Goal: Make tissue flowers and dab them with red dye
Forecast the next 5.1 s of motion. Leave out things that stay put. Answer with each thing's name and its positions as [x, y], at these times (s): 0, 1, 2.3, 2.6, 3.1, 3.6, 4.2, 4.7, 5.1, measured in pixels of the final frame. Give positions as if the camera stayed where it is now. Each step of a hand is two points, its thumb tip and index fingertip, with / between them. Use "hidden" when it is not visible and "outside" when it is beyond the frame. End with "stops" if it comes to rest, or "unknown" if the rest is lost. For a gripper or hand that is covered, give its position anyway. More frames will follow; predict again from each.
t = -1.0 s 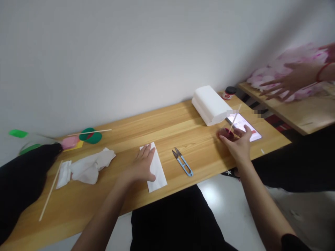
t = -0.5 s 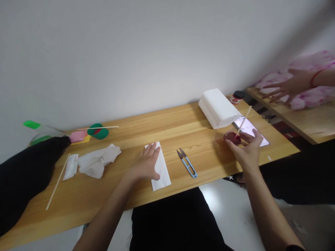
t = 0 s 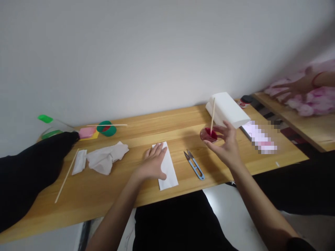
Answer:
clear cup of dark red dye: [209, 135] [182, 142] [178, 154] [177, 156] [178, 158] [171, 154] [160, 141] [163, 138] [169, 139]
wooden stirring stick: [213, 116] [174, 125] [162, 165] [154, 161] [151, 161] [153, 160] [150, 144] [154, 141] [159, 141]
left hand: [163, 177]/[166, 148] [164, 177]/[166, 148] [151, 173]/[155, 170] [136, 166]/[139, 163] [128, 163]/[130, 163] [148, 167]/[149, 162] [111, 135]/[97, 123] [117, 132]/[104, 122] [114, 129]/[103, 122]
right hand: [205, 141]/[221, 121] [182, 152]/[192, 126] [176, 164]/[186, 138] [175, 166]/[183, 139] [174, 168]/[184, 140] [168, 162]/[177, 136] [158, 148]/[167, 125] [161, 145]/[171, 123] [167, 146]/[178, 125]

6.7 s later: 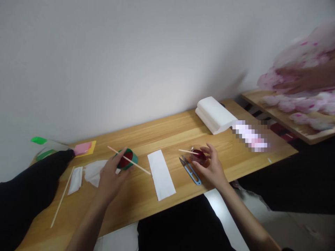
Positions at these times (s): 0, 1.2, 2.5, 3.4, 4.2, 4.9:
clear cup of dark red dye: [198, 155] [209, 161] stops
wooden stirring stick: [188, 152] [202, 158] stops
green cup of red dye: [126, 159] [127, 191] [131, 189] stops
long wooden stick: [129, 160] [132, 189] [134, 186] [138, 189] [134, 192] [134, 192]
white tissue flower: hidden hidden hidden hidden [150, 212] [158, 222]
left hand: [132, 165]/[127, 150] [134, 194]/[125, 179] [138, 192]/[129, 177] [128, 177]/[125, 170] [140, 160]/[139, 159] [158, 222]/[155, 210]
right hand: [194, 162]/[205, 144] [205, 167]/[216, 150] [207, 143]/[207, 134] [207, 135]/[211, 137] [200, 129]/[199, 134] [156, 218]/[154, 210]

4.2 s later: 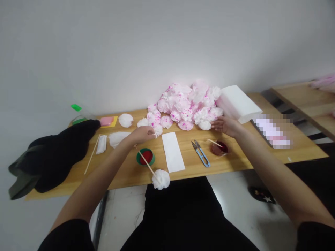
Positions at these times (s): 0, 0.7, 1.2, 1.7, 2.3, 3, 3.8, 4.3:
long wooden stick: [147, 164] [147, 164] [147, 180] [147, 181] [144, 186] [142, 163] [143, 158] [144, 157]
white tissue flower: [161, 179] [166, 188] [166, 192] [172, 195] [172, 197] [177, 163] [172, 131] hidden
left hand: [155, 136]/[154, 136] [165, 190]/[163, 182] [155, 193]/[156, 183] [149, 178]/[161, 188] [147, 181]/[154, 187] [144, 160]/[148, 168] [143, 155]/[148, 162] [143, 155]/[149, 162]
right hand: [218, 117]/[216, 121] [164, 186]/[162, 181] [165, 191]/[162, 186] [171, 192]/[168, 190] [171, 191]/[169, 186] [176, 160]/[174, 156] [172, 131]/[174, 123] [157, 102]/[150, 99]

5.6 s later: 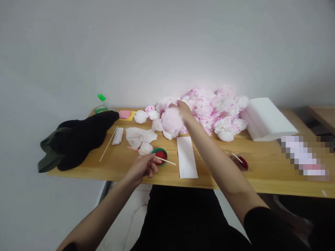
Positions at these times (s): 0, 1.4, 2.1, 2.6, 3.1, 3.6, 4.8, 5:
long wooden stick: [152, 156] [153, 156] [153, 156] [154, 156] [156, 155] [152, 156] [181, 167] [181, 168]
white tissue flower: hidden [156, 140] [155, 122] [161, 111] [163, 117] hidden hidden hidden
left hand: [155, 154]/[160, 163] [155, 154]/[161, 162] [155, 155]/[160, 163] [157, 154]/[161, 163] [156, 153]/[161, 161] [155, 154]/[160, 162] [158, 179]/[168, 172] [162, 180]/[172, 170]
right hand: [167, 104]/[170, 104] [162, 138]/[160, 139] [161, 122]/[158, 123] [167, 115]/[164, 115] [168, 123]/[166, 126] [170, 165]/[175, 174] [201, 182]/[202, 185] [195, 180]/[197, 183]

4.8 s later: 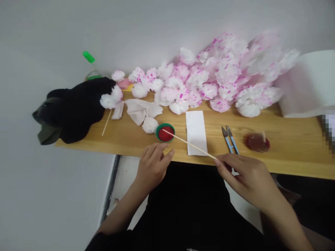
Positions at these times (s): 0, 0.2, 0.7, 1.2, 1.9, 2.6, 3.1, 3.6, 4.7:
clear cup of dark red dye: [257, 142] [257, 142] [257, 142] [257, 142] [261, 141] [268, 142] [270, 143] [274, 143] [277, 145]
wooden stirring stick: [264, 137] [264, 137] [264, 137] [264, 137] [249, 134] [258, 131] [256, 137] [259, 145] [260, 148]
green cup of red dye: [165, 132] [165, 132] [165, 132] [166, 134] [211, 132] [239, 135] [242, 135] [244, 137] [248, 139]
long wooden stick: [191, 145] [193, 146] [179, 143] [182, 143] [208, 160] [242, 172] [244, 171] [245, 172] [248, 174]
left hand: [164, 156]/[176, 150] [169, 158]/[181, 148] [171, 146]/[151, 122] [175, 140]/[155, 121] [211, 143]/[200, 114] [233, 147]/[233, 114] [238, 148]/[235, 115] [239, 149]/[236, 117] [243, 151]/[242, 117]
right hand: [216, 162]/[215, 165] [209, 160]/[210, 162] [193, 155]/[191, 151] [179, 165]/[175, 150] [253, 155]/[287, 132] [254, 144]/[292, 132] [257, 145]/[299, 135] [259, 146]/[302, 136] [259, 147]/[307, 138]

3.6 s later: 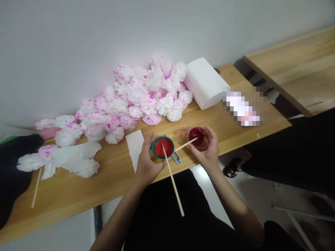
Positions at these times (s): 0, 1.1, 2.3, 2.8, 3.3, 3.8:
clear cup of dark red dye: [197, 137] [198, 139] [209, 130] stops
wooden stirring stick: [186, 144] [185, 148] [200, 120] stops
green cup of red dye: [163, 148] [164, 149] [185, 132] [188, 133] [188, 132] [188, 136]
long wooden stick: [173, 180] [174, 182] [190, 155] [193, 156] [195, 153] [196, 151]
small jar with black lid: hidden hidden [216, 70] [220, 69] [282, 109] outside
left hand: [169, 157]/[153, 132] [172, 158]/[155, 132] [185, 141]/[181, 117] [187, 140]/[183, 118] [186, 143]/[181, 121] [183, 166]/[178, 143]
right hand: [188, 145]/[205, 127] [188, 145]/[207, 128] [232, 83]/[238, 72] [211, 79]/[214, 70] [262, 115]/[279, 103] [316, 208]/outside

